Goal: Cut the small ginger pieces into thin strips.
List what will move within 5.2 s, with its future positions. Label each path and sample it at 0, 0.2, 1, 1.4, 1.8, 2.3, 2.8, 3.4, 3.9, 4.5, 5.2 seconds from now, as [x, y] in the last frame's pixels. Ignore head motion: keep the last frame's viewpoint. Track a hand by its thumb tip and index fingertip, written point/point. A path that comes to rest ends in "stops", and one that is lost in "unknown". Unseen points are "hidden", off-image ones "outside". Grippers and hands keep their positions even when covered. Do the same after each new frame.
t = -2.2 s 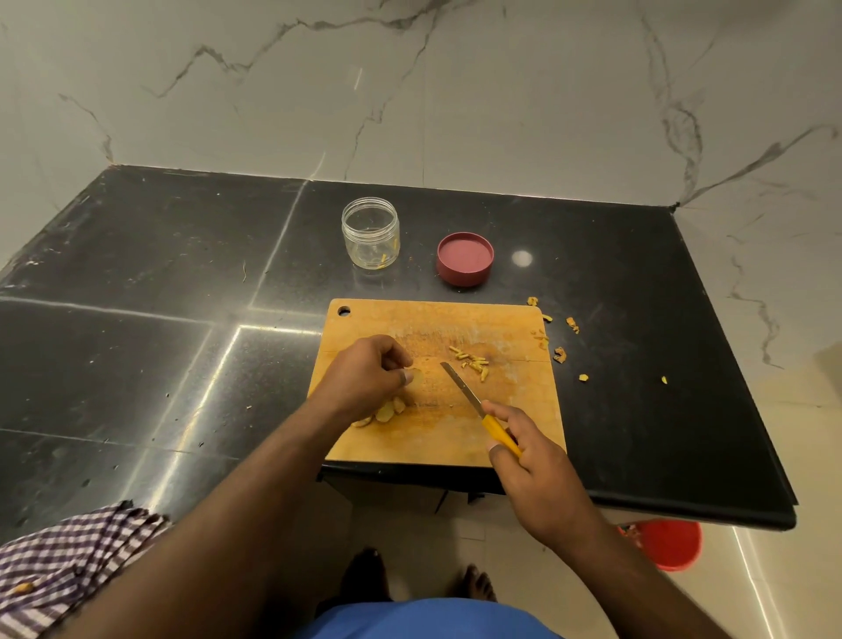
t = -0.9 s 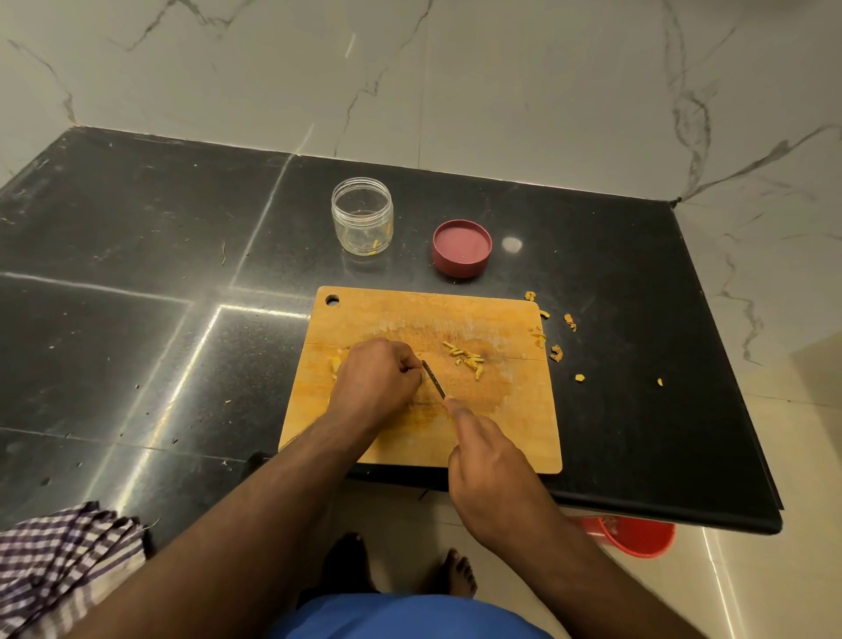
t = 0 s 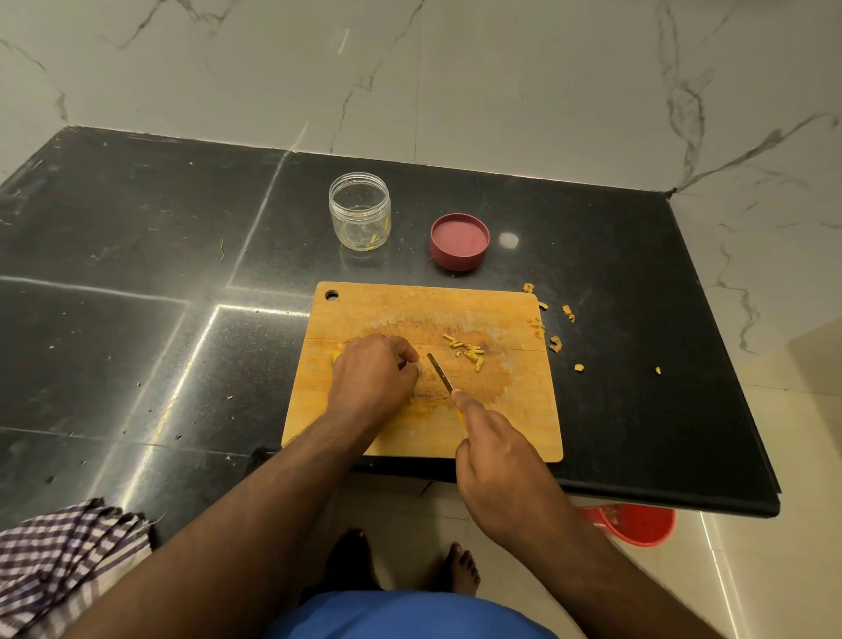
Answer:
yellow-handled knife: [454, 394] [447, 391] [442, 395] [449, 395] [440, 393] [443, 391] [452, 412] [440, 400] [439, 394] [455, 406] [481, 412]
left hand: [417, 360]/[415, 357] [416, 361]/[416, 359] [415, 359]/[413, 363] [414, 362]/[414, 359] [409, 360]/[410, 364] [411, 361]/[412, 361] [410, 360]/[412, 363] [406, 355]/[407, 359] [407, 357]/[410, 360] [398, 355]/[408, 354] [357, 360]/[375, 350]
right hand: [461, 430]/[449, 377] [454, 426]/[443, 375] [454, 437]/[440, 385] [457, 436]/[446, 384] [451, 438]/[439, 384] [452, 435]/[442, 380] [463, 457]/[448, 402] [452, 447]/[438, 392] [448, 436]/[433, 387] [463, 444]/[451, 395] [501, 446]/[485, 400]

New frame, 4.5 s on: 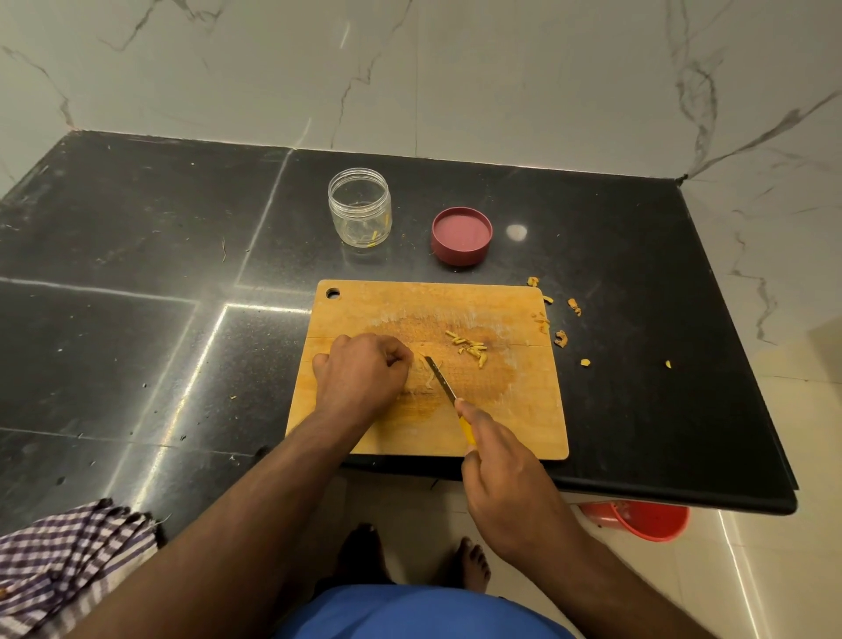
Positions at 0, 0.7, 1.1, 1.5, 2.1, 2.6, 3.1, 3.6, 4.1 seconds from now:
yellow-handled knife: [457, 404] [483, 410] [509, 398] [485, 389] [459, 413] [488, 379] [482, 395] [469, 393] [450, 386]
ginger slice: hidden [357, 396] [357, 396] [357, 396] [341, 410] [384, 376] [414, 369] [421, 363] [420, 363]
left hand: [400, 353]/[410, 352] [358, 359]/[376, 348] [346, 355]/[360, 344] [326, 360]/[338, 348] [346, 397]/[337, 387] [384, 380]/[389, 360] [414, 364]/[411, 337] [417, 361]/[416, 338] [417, 361]/[415, 347]
right hand: [464, 444]/[452, 393] [504, 444]/[487, 398] [521, 436]/[502, 390] [497, 420]/[480, 375] [471, 437]/[453, 394] [496, 405]/[485, 361] [490, 420]/[478, 375] [476, 417]/[465, 368] [461, 417]/[446, 370]

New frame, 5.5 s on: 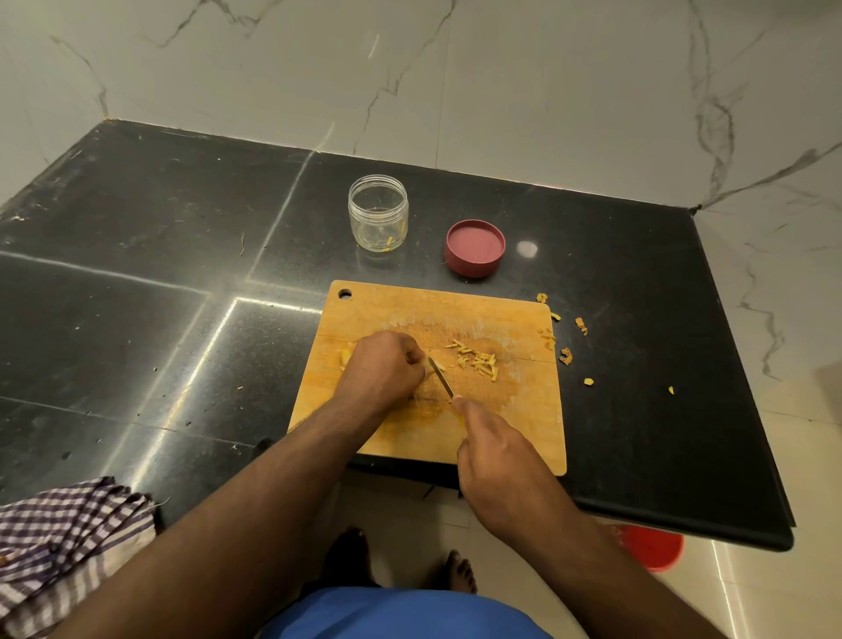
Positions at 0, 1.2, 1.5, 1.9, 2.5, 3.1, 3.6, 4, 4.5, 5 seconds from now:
yellow-handled knife: [453, 398] [466, 416] [457, 396] [446, 390] [453, 396] [465, 418] [443, 391] [462, 418] [441, 391] [463, 413]
right hand: [465, 433]/[451, 389] [477, 454]/[462, 404] [466, 431]/[451, 389] [453, 425]/[441, 383] [467, 432]/[448, 391] [478, 460]/[462, 411] [454, 429]/[439, 387] [475, 458]/[455, 422] [449, 426]/[438, 382] [470, 476]/[458, 445]

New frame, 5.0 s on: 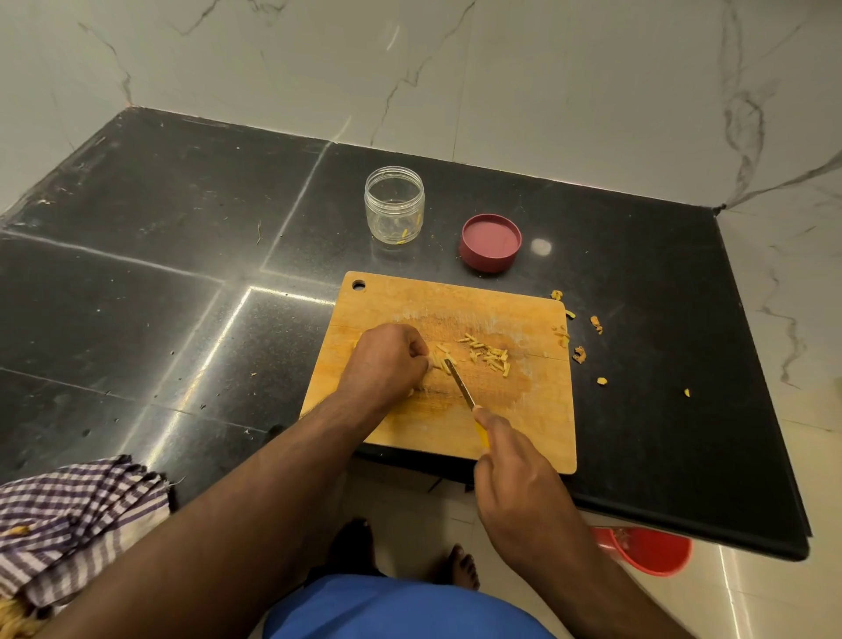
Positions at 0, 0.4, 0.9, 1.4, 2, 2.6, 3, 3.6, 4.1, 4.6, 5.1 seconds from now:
yellow-handled knife: [474, 407] [451, 387] [466, 403] [451, 391] [452, 390] [457, 402] [460, 408] [461, 411] [475, 400] [500, 401] [484, 402]
left hand: [427, 358]/[428, 356] [423, 358]/[428, 361] [424, 356]/[429, 360] [420, 356]/[426, 364] [418, 357]/[424, 367] [428, 368]/[431, 353] [432, 367]/[441, 359] [380, 343]/[403, 331] [356, 341]/[372, 326] [350, 351]/[365, 329] [356, 349]/[356, 339]
right hand: [478, 470]/[467, 438] [462, 425]/[450, 381] [476, 441]/[463, 396] [464, 434]/[452, 389] [461, 428]/[449, 384] [469, 446]/[455, 401] [476, 454]/[458, 407] [479, 453]/[461, 410] [489, 446]/[472, 410] [509, 440]/[499, 397] [494, 439]/[482, 396]

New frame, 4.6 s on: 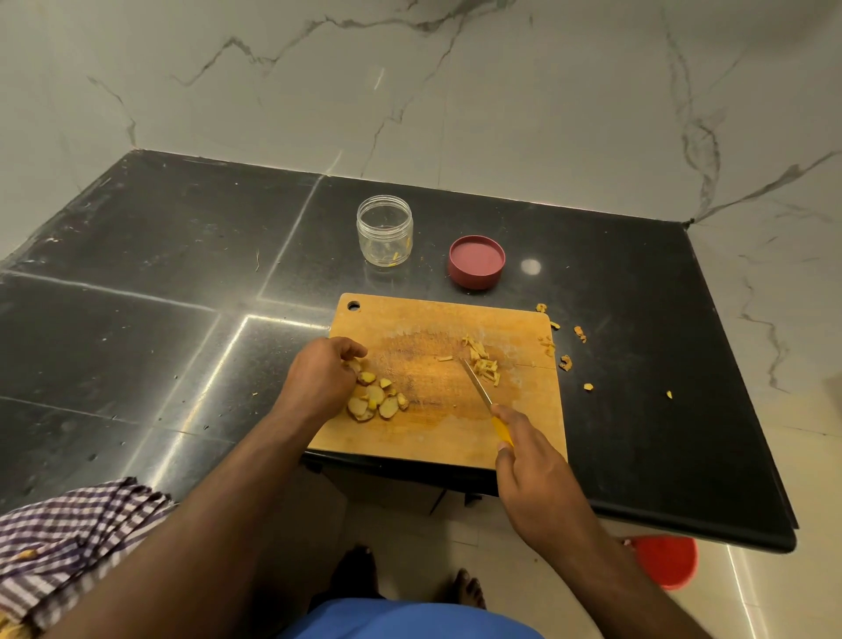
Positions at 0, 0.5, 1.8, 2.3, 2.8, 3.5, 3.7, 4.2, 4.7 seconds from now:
yellow-handled knife: [491, 407] [475, 408] [481, 410] [496, 413] [475, 409] [457, 401] [467, 418] [462, 404] [474, 427]
ginger slice: [366, 377] [359, 370] [413, 374] [429, 377] [434, 377] stops
left hand: [347, 367]/[361, 346] [353, 365]/[353, 355] [413, 372]/[418, 362] [430, 375]/[426, 356] [433, 372]/[430, 360] [432, 371]/[430, 370] stops
right hand: [501, 444]/[489, 403] [486, 443]/[473, 403] [495, 441]/[481, 402] [501, 439]/[492, 398] [483, 436]/[471, 394] [468, 440]/[455, 396] [477, 462]/[463, 413] [471, 439]/[460, 393] [487, 467]/[471, 417]

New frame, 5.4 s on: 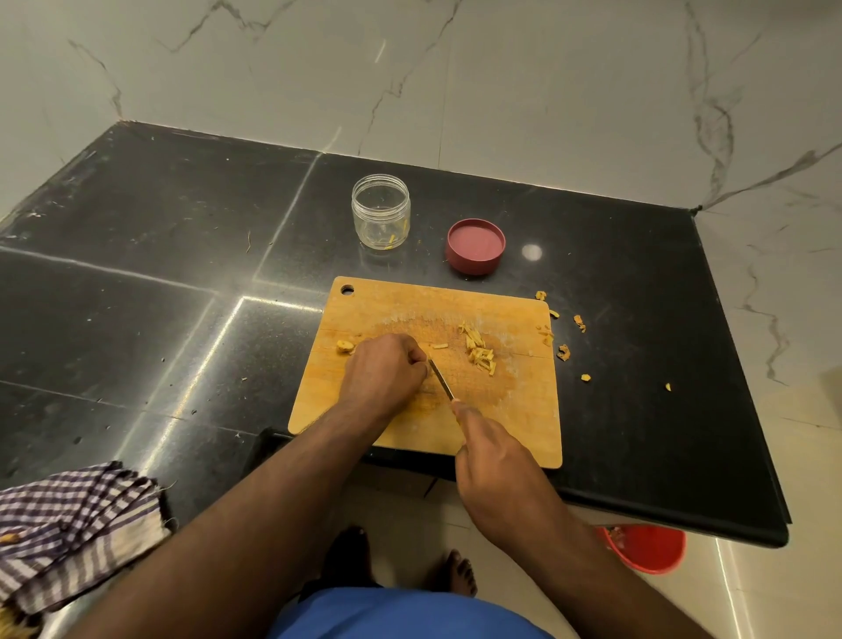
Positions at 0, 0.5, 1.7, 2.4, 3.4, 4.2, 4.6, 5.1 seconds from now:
yellow-handled knife: [453, 399] [454, 396] [451, 406] [444, 395] [458, 418] [457, 414] [442, 400] [489, 403]
left hand: [422, 361]/[424, 359] [417, 362]/[420, 355] [421, 363]/[423, 366] [415, 366]/[419, 372] [415, 365]/[416, 371] [414, 368]/[414, 371] [413, 366]/[410, 371] [392, 355]/[407, 346]
right hand: [464, 441]/[453, 393] [461, 435]/[451, 386] [464, 450]/[451, 403] [460, 441]/[446, 397] [477, 463]/[455, 423] [464, 449]/[452, 399] [452, 441]/[440, 394] [498, 442]/[489, 392]

